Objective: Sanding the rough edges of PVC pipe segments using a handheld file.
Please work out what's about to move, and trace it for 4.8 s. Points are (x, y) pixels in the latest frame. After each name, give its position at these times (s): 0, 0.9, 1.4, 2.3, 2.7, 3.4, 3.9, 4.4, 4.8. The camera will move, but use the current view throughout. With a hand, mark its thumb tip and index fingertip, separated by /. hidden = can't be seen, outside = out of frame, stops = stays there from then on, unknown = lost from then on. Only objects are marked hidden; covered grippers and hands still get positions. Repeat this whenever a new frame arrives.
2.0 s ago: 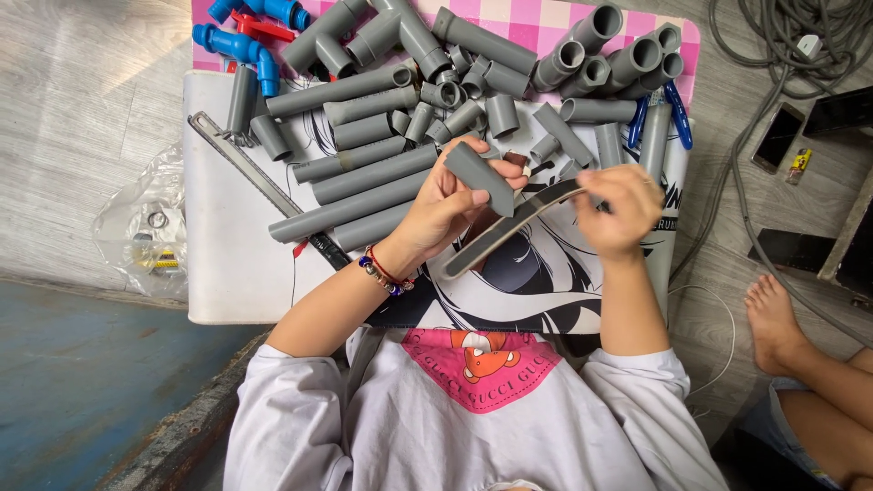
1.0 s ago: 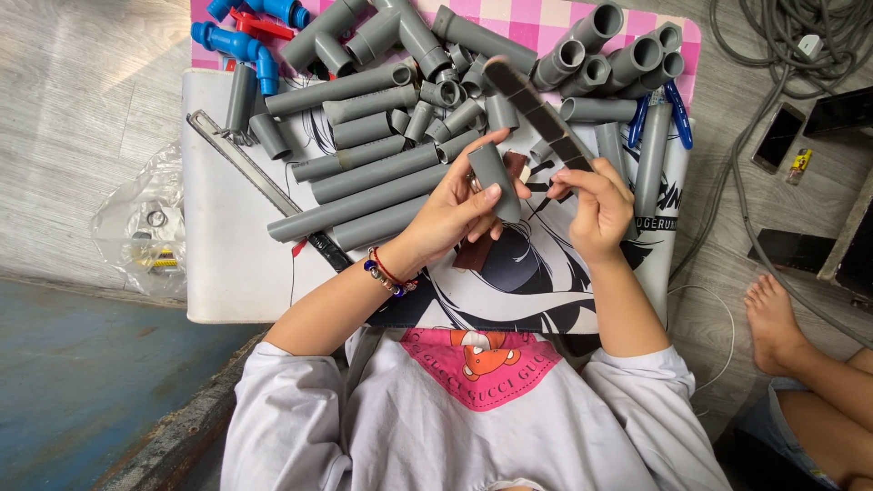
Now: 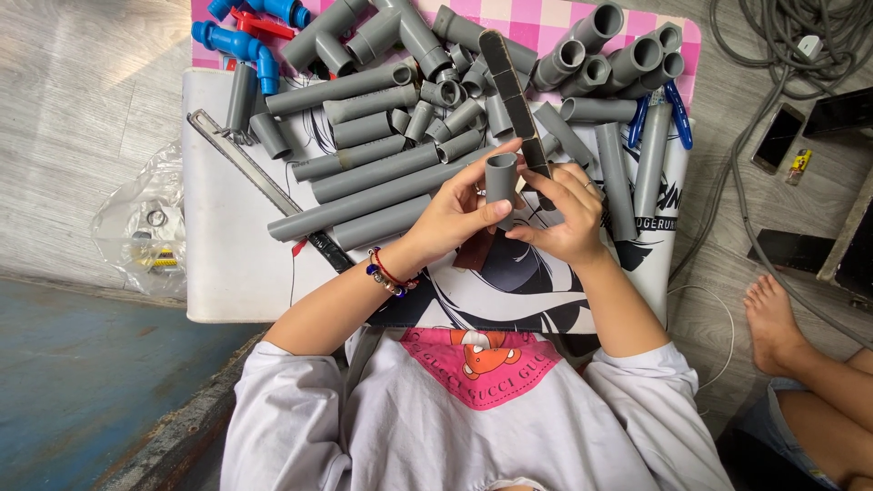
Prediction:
short gray PVC pipe with pointed end: (501, 185) (503, 192) (498, 165) (496, 166) (506, 176) (513, 193) (509, 183) (499, 178) (505, 184)
long flat black sanding file: (516, 113) (531, 111) (521, 107) (504, 220) (492, 233) (541, 220) (531, 219) (488, 249) (512, 229)
left hand: (515, 199)/(518, 135) (480, 177)/(514, 152) (491, 201)/(504, 167) (464, 167)/(502, 159) (508, 194)/(491, 113) (527, 216)/(525, 136) (516, 203)/(513, 127) (508, 197)/(505, 131) (515, 202)/(512, 132)
right hand: (501, 234)/(520, 170) (550, 183)/(538, 165) (548, 180)/(535, 165) (536, 199)/(539, 194) (519, 217)/(532, 202) (550, 206)/(563, 180) (553, 194)/(575, 177) (523, 228)/(527, 216) (541, 194)/(552, 185)

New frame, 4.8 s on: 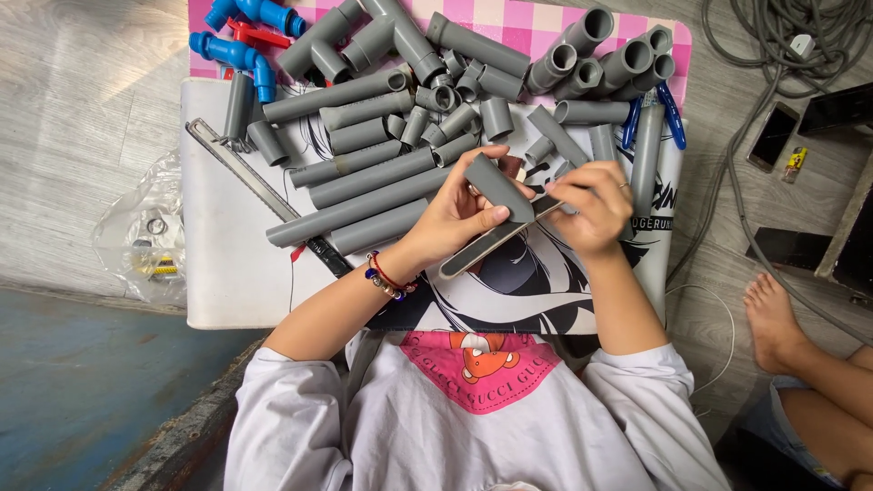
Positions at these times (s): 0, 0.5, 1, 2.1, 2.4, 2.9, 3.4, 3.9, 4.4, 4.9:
short gray PVC pipe with pointed end: (499, 188) (496, 184) (497, 185) (525, 202) (531, 197) (532, 192) (526, 194) (529, 191) stops
long flat black sanding file: (507, 232) (617, 172) (534, 205) (570, 208) (574, 220) (573, 228) (563, 225) (566, 216) (605, 168) (610, 150)
left hand: (509, 206)/(505, 137) (509, 202)/(495, 126) (508, 211)/(494, 129) (493, 193)/(534, 185) (489, 192)/(529, 176) (485, 184)/(523, 165) (481, 182)/(519, 177) (488, 198)/(520, 174) (485, 175)/(516, 157) outside
right hand: (535, 197)/(546, 188) (610, 176)/(596, 172) (511, 226)/(542, 194) (534, 202)/(559, 197) (537, 201)/(568, 203) (539, 199)/(566, 206) (533, 201)/(563, 207) (533, 195)/(566, 205) (555, 178)/(565, 195) (558, 177)/(565, 200)

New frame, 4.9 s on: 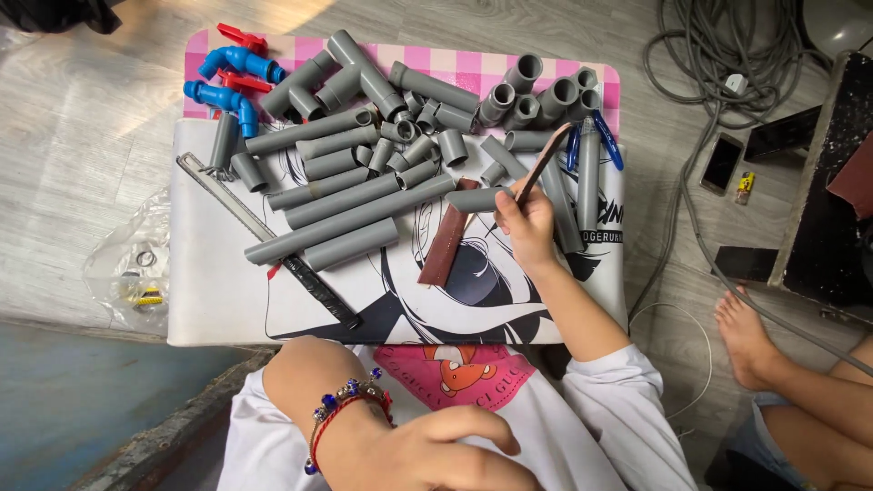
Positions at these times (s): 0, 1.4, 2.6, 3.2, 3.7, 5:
short gray PVC pipe with pointed end: (477, 200) (481, 189) (487, 220) stops
long flat black sanding file: (540, 165) (549, 148) (547, 146) (553, 145) (552, 144) (544, 143)
left hand: outside (471, 326)/(462, 335) (479, 261)/(490, 236) (487, 263)/(493, 237) stops
right hand: (500, 189)/(509, 210) (507, 178)/(513, 198) (510, 191)/(510, 197) (513, 192)/(514, 195) (514, 192)/(514, 193) (509, 189)/(507, 191)

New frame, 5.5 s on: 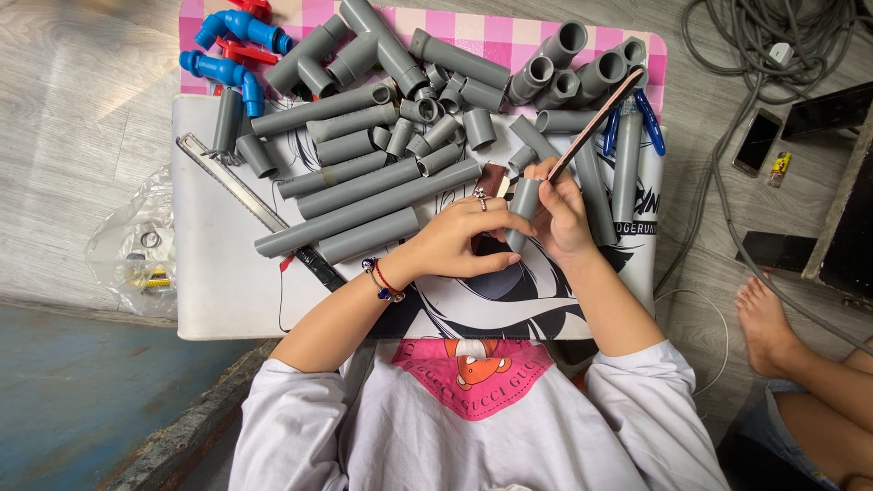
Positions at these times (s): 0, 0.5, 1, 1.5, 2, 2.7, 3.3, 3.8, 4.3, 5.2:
short gray PVC pipe with pointed end: (522, 213) (522, 215) (523, 215) (518, 205) (509, 193) (502, 207) (489, 184) (492, 182) (473, 165) (483, 180)
long flat black sanding file: (593, 127) (593, 127) (589, 128) (584, 125) (583, 131) (578, 141) (490, 240) (513, 224) (503, 244) (564, 195)
left hand: (520, 260)/(526, 235) (516, 260)/(527, 237) (524, 262)/(530, 241) (526, 252)/(525, 228) (506, 210)/(515, 203) (495, 191)/(517, 172) (475, 180)/(488, 137) (482, 178)/(495, 137) (461, 170)/(475, 127) (491, 193)/(494, 147)
right hand: (546, 178)/(544, 180) (546, 180)/(544, 179) (543, 179)/(542, 182) (544, 173)/(540, 180) (542, 183)/(535, 190) (536, 190)/(529, 195) (504, 225)/(514, 211) (533, 208)/(538, 183) (518, 226)/(518, 209) (565, 196)/(550, 188)

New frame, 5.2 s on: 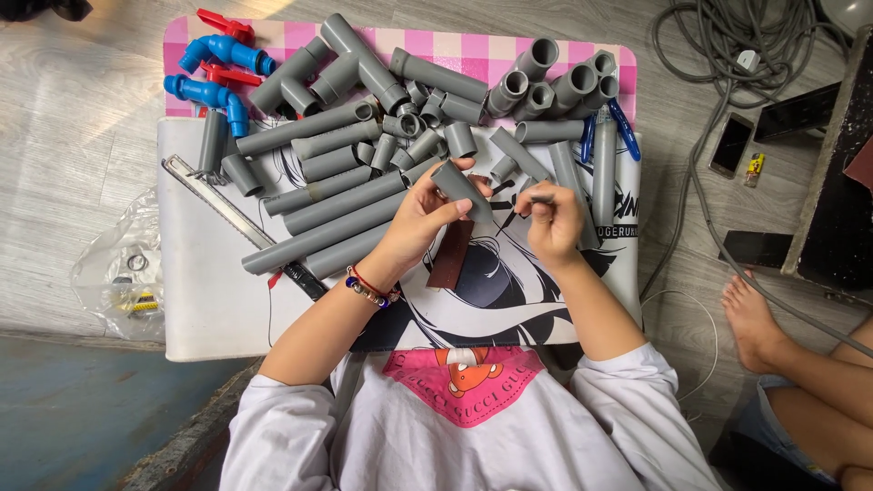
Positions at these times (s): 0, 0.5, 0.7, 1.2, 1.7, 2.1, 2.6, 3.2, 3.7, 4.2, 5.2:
long flat black sanding file: (540, 202) (482, 232) (478, 238) (497, 234) (495, 228) (501, 222) (492, 233) (480, 245) (494, 230) (500, 231) (480, 247)
left hand: (471, 203)/(472, 159) (475, 206)/(477, 162) (475, 205)/(478, 162) (470, 200)/(474, 161) (470, 197)/(464, 143) (475, 198)/(469, 144) (479, 203)/(474, 150) (486, 212)/(482, 156) stops
right hand: (541, 203)/(528, 197) (477, 232)/(489, 220) (482, 229)/(483, 220) (497, 234)/(493, 217) (505, 204)/(517, 199) (508, 197)/(524, 187) (496, 207)/(513, 194) (483, 217)/(502, 203) (500, 205)/(520, 189) (503, 200)/(524, 187) (494, 215)/(508, 204)

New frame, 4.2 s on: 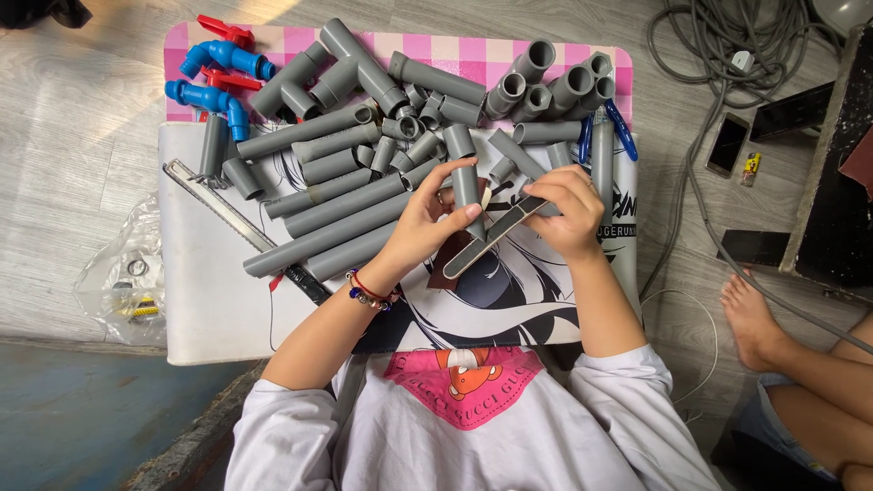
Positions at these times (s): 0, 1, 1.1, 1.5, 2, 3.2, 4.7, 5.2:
long flat black sanding file: (501, 232) (481, 248) (487, 241) (467, 250) (469, 242) (474, 257) (497, 206) (499, 200)
right hand: (503, 201)/(524, 188) (494, 216)/(507, 206) (496, 210)/(511, 199) (486, 218)/(501, 210) (487, 211)/(500, 202) (489, 223)/(505, 208) (477, 230)/(499, 218) (490, 221)/(504, 208)

